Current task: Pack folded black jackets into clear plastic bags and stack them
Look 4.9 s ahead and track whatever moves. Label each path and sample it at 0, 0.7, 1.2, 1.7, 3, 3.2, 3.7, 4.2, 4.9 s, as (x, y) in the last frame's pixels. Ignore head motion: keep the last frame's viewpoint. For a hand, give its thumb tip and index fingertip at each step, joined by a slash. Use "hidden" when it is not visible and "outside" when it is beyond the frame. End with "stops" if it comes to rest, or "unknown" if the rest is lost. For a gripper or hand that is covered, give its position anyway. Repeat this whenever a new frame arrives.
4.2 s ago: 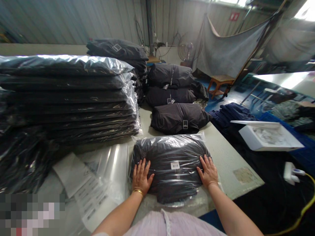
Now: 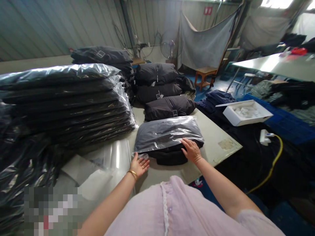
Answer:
left hand: (137, 153)/(144, 157) (146, 161)/(150, 154) (146, 162)/(145, 164) (149, 172)/(146, 172) unknown
right hand: (184, 148)/(181, 141) (193, 151)/(203, 146) (212, 149)/(213, 146) (211, 155)/(215, 149) (177, 168)/(173, 157) (177, 166)/(173, 156) (178, 155)/(172, 149) (177, 155)/(172, 149) (205, 157)/(207, 149)

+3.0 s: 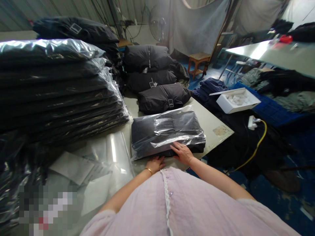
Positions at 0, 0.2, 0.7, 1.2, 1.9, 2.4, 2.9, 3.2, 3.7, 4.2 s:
right hand: (174, 156)/(170, 146) (175, 154)/(170, 146) (175, 144)/(169, 139) (175, 144)/(169, 139) (201, 144)/(202, 137) (199, 154)/(197, 149) (207, 152)/(201, 149) (207, 149)/(202, 149) (205, 147)/(201, 143) (205, 154)/(200, 150)

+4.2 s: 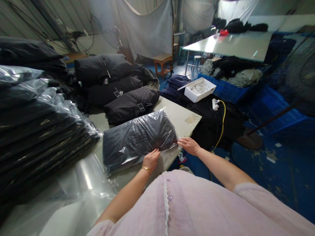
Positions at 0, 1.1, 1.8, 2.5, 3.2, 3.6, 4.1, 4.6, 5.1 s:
left hand: (156, 156)/(162, 153) (158, 147)/(159, 149) (158, 147)/(159, 150) (160, 149)/(159, 151) (161, 156)/(161, 152) (165, 157)/(161, 153) (166, 162)/(162, 152) (163, 159)/(162, 153) (163, 158)/(162, 152)
right hand: (183, 146)/(177, 144) (181, 133)/(183, 135) (184, 132)/(185, 133) (174, 145)/(175, 145) (178, 149)/(178, 149) (178, 150)/(177, 149) (179, 152)/(177, 152) (193, 168)/(195, 168) (181, 143)/(183, 147)

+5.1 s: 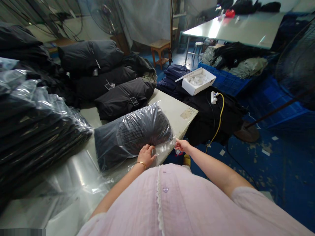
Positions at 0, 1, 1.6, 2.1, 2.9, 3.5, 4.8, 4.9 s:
black jacket in clear plastic bag: (133, 136) (135, 134) (135, 134) (138, 134) (136, 136) (137, 136) (134, 144) (134, 142)
left hand: (156, 155)/(155, 149) (156, 155)/(155, 149) (151, 151)/(154, 149) (155, 148)/(157, 149) (155, 144)/(155, 146) (157, 143)/(157, 146) (137, 169)/(137, 159) (137, 168)/(139, 158)
right hand: (175, 139)/(176, 144) (184, 138)/(177, 134) (180, 135)/(178, 134) (182, 129)/(181, 132) (182, 128)/(184, 127) (174, 138)/(175, 129) (166, 149)/(163, 149) (168, 145)/(165, 146)

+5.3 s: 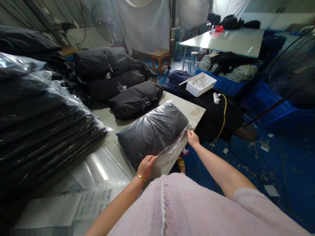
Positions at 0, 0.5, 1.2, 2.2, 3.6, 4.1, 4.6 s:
thin adhesive backing strip: hidden hidden hidden hidden (162, 143) (160, 131) (150, 133)
left hand: (152, 163)/(158, 158) (157, 163)/(156, 159) (159, 165)/(159, 159) (157, 161)/(159, 160) (153, 152)/(151, 154) stops
right hand: (188, 131)/(187, 131) (188, 131)/(186, 123) (188, 132)/(186, 124) (186, 133)/(185, 123) (172, 138)/(171, 137) (164, 119)/(166, 121) (167, 154)/(160, 147)

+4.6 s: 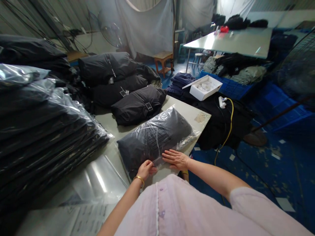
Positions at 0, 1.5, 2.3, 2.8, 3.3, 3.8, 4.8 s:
thin adhesive backing strip: (157, 139) (157, 139) (146, 149) (134, 147) (123, 138) hidden hidden
left hand: (155, 162)/(152, 165) (145, 188)/(142, 180) (134, 179)/(133, 183) (131, 180)/(133, 184) (130, 181)/(133, 186) (130, 181)/(128, 177) (145, 176)/(140, 164)
right hand: (170, 166)/(163, 157) (169, 164)/(164, 153) (163, 160)/(163, 154) (147, 148)/(149, 150) (134, 141)/(136, 142) (153, 178)/(144, 172) (184, 146)/(181, 137)

